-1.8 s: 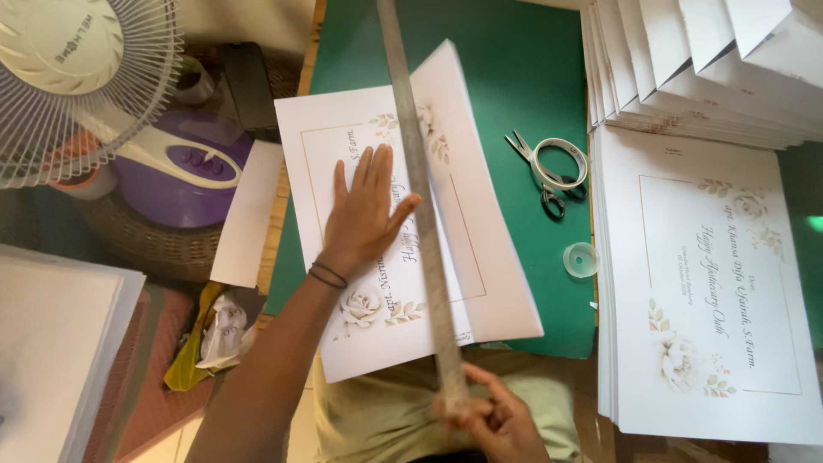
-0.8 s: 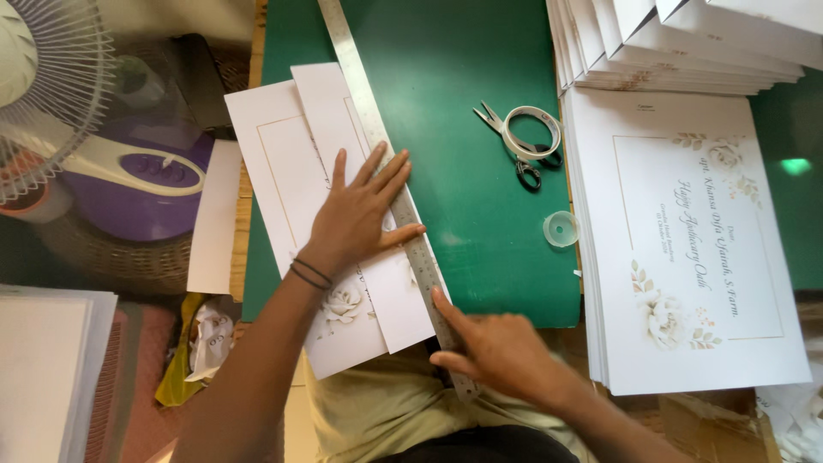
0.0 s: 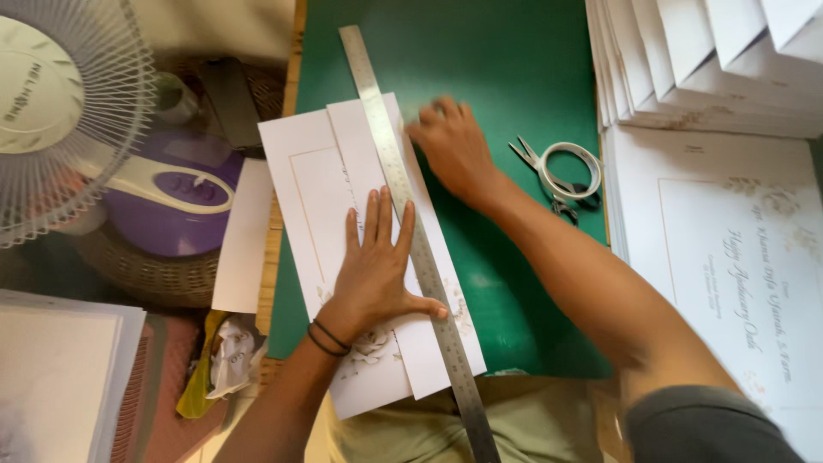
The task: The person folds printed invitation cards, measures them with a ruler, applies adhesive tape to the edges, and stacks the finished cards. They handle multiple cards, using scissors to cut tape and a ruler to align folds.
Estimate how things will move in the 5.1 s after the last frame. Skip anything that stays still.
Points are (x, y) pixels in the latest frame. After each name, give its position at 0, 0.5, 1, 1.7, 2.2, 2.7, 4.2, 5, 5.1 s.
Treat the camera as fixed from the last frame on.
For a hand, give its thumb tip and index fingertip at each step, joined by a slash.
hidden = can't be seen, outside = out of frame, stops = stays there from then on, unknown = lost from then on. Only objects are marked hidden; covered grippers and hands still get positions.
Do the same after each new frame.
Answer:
folded floral invitation card: (370, 251) (371, 247) (362, 250) (357, 252) (471, 373) (383, 256) (374, 246) (363, 237) (362, 237)
steel ruler: (418, 244) (412, 251) (517, 276) (517, 276) (517, 276) (517, 276) (468, 246) (471, 237) (469, 238)
small clear plastic cap: (418, 126) (459, 256) (591, 260) stops
left hand: (447, 323)/(405, 204) (445, 317)/(402, 200) (498, 361)/(463, 242) (526, 398)/(514, 328) outside (313, 166)/(278, 143) (406, 148)/(380, 98) (402, 145)/(374, 93) (404, 144)/(372, 94)
right hand: (425, 140)/(412, 133) (477, 270)/(472, 263) outside/(461, 454) (582, 355)/(536, 320) (577, 353)/(515, 324) (524, 389)/(520, 339) (458, 382)/(469, 342) (463, 385)/(474, 324) (464, 385)/(473, 329)

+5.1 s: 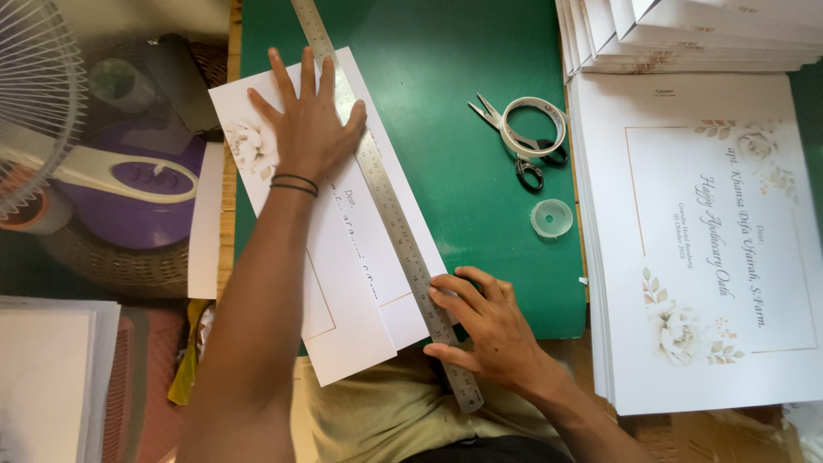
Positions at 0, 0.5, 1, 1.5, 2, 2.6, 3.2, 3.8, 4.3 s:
steel ruler: (382, 190) (381, 189) (371, 188) (374, 192) (372, 191) (392, 197) (380, 193) (373, 207) (376, 205)
small clear plastic cap: (552, 219) (552, 219) (552, 219) (552, 219) (552, 219) (552, 219) (549, 220) (348, 54) (426, 249)
left hand: (361, 112)/(325, 60) (403, 231)/(355, 120) (402, 235)/(354, 122) (402, 231)/(361, 112) (410, 216)/(361, 121) (413, 229)/(399, 159) (414, 246)/(383, 155) (413, 271)/(366, 169) (410, 270)/(363, 164)
right hand: (427, 351)/(434, 296) (447, 402)/(449, 309) (473, 251)/(437, 234) (379, 83)/(368, 80) (459, 391)/(444, 357) (464, 376)/(459, 310) (541, 237)/(545, 212) (351, 64)/(351, 71) (442, 271)/(444, 265)

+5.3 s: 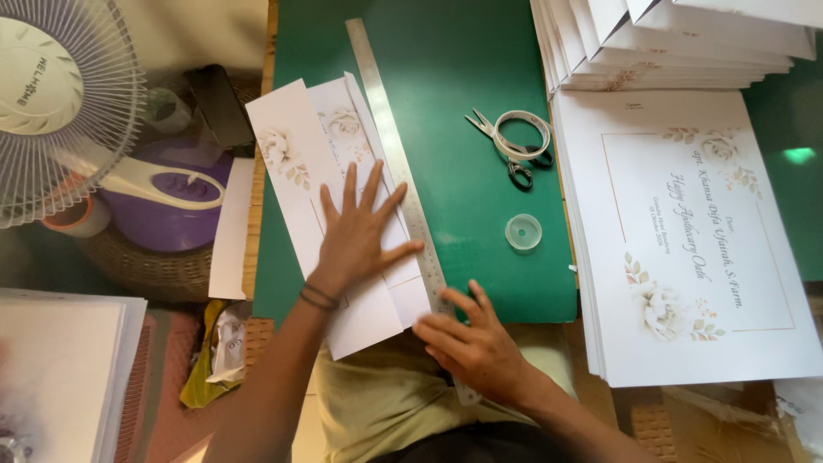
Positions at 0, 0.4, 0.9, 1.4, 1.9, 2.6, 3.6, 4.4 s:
folded floral invitation card: (341, 212) (351, 201) (634, 228) (762, 236) (762, 236) (762, 236) hidden hidden
steel ruler: (409, 208) (432, 190) stops
flat white-backed invitation sheets: (676, 235) (676, 235) (676, 235) (676, 235) (676, 235) (653, 223) (775, 269) (280, 325)
left hand: (425, 250)/(402, 186) (385, 333)/(382, 279) (439, 328)/(424, 260) (373, 250)/(368, 220) (373, 251)/(372, 227) (371, 249)/(371, 227) (465, 344)/(477, 285) (143, 337)/(146, 334)
right hand: (431, 349)/(420, 326) (439, 377)/(432, 357) (641, 396)/(617, 425) (648, 384)/(644, 381) (610, 390)/(574, 350) (612, 390)/(585, 350) (542, 343)/(539, 331) (522, 196)/(513, 180)

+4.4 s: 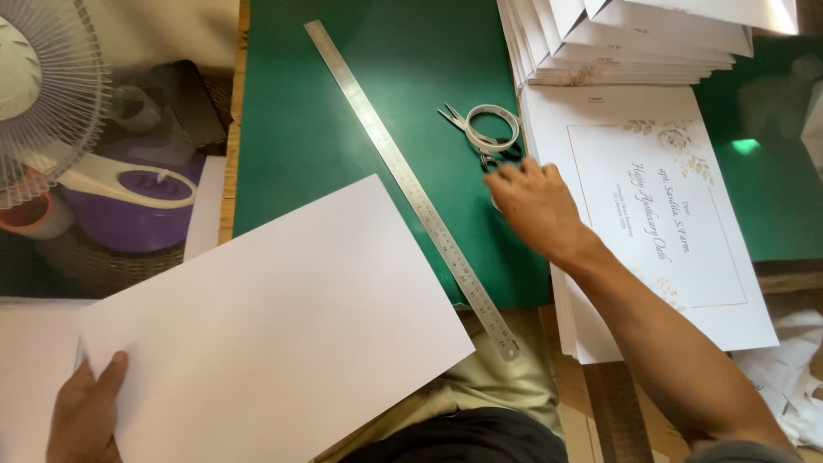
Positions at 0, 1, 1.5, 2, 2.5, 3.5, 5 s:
white tape roll: (492, 129) (450, 257) (455, 331) (473, 342) (483, 349) (482, 359) (476, 325)
flat white-backed invitation sheets: (264, 334) (279, 319) (297, 308) (302, 307) (298, 295) (295, 302) (293, 311)
left hand: (119, 353)/(122, 349) (113, 331)/(78, 323) (403, 284)/(411, 287) (355, 148)/(352, 150) (359, 148)/(354, 151) (355, 150)/(338, 144) (453, 310)/(452, 307)
right hand: (503, 197)/(494, 182) (467, 294)/(452, 282) (469, 361)/(468, 356) (475, 362)/(481, 336) (478, 354)/(474, 346) (480, 354)/(473, 347) (503, 181)/(510, 157)

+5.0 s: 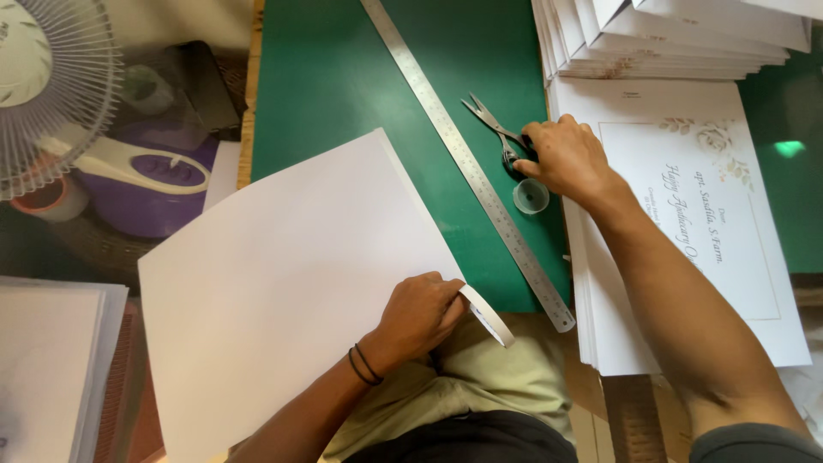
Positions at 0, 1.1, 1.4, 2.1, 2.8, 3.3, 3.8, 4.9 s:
black-handled scissors: (503, 132) (535, 216) (499, 114) stops
white tape roll: (486, 315) (470, 298) (475, 334) (533, 285) (488, 310) (461, 348) (493, 352) (486, 353)
flat white-backed invitation sheets: (298, 293) (277, 295) (296, 297) (292, 286) (295, 290) (304, 281) (310, 277) (307, 275)
left hand: (462, 298)/(461, 294) (450, 281)/(454, 272) (456, 310)/(464, 298) (457, 313)/(469, 280) (441, 339)/(442, 311) (457, 296)/(461, 307) (356, 129)/(355, 131) (366, 131)/(360, 132)
right hand: (520, 165)/(529, 139) (582, 221)/(538, 197) (504, 142)/(520, 123) (508, 319)/(494, 300) (488, 352)/(469, 327) (472, 386)/(465, 379) (480, 356)/(480, 337) (483, 339)/(479, 322)

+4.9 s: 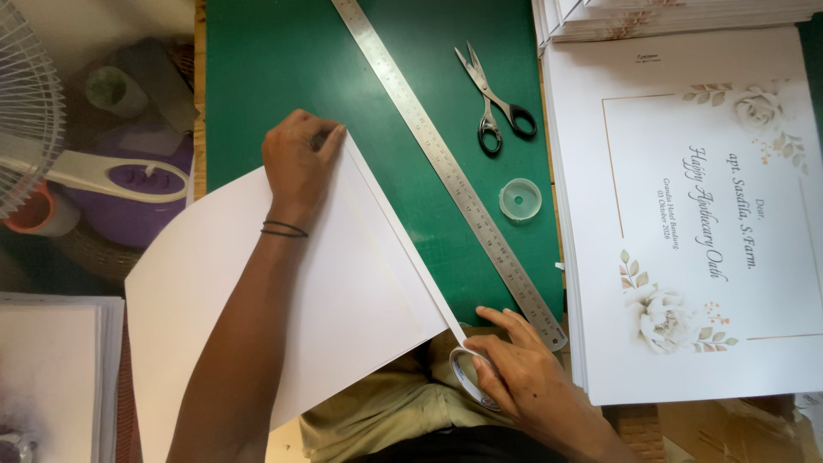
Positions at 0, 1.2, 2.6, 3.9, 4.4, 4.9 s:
black-handled scissors: (491, 99) (491, 99) (454, 220) (480, 90) (446, 116) (446, 116)
white tape roll: (477, 378) (469, 357) (473, 323) (480, 393) (403, 307) (476, 110)
flat white-backed invitation sheets: (285, 296) (278, 306) (265, 314) (281, 307) stops
left hand: (342, 129)/(337, 131) (421, 295)/(434, 284) (455, 302)/(449, 304) (466, 357)/(457, 351) (404, 271)/(421, 278) (407, 269)/(410, 262)
right hand: (474, 363)/(471, 342) (468, 357)/(462, 335) (509, 245)/(478, 205) (500, 118)/(512, 95) (430, 327)/(437, 320) (467, 146)/(460, 123)

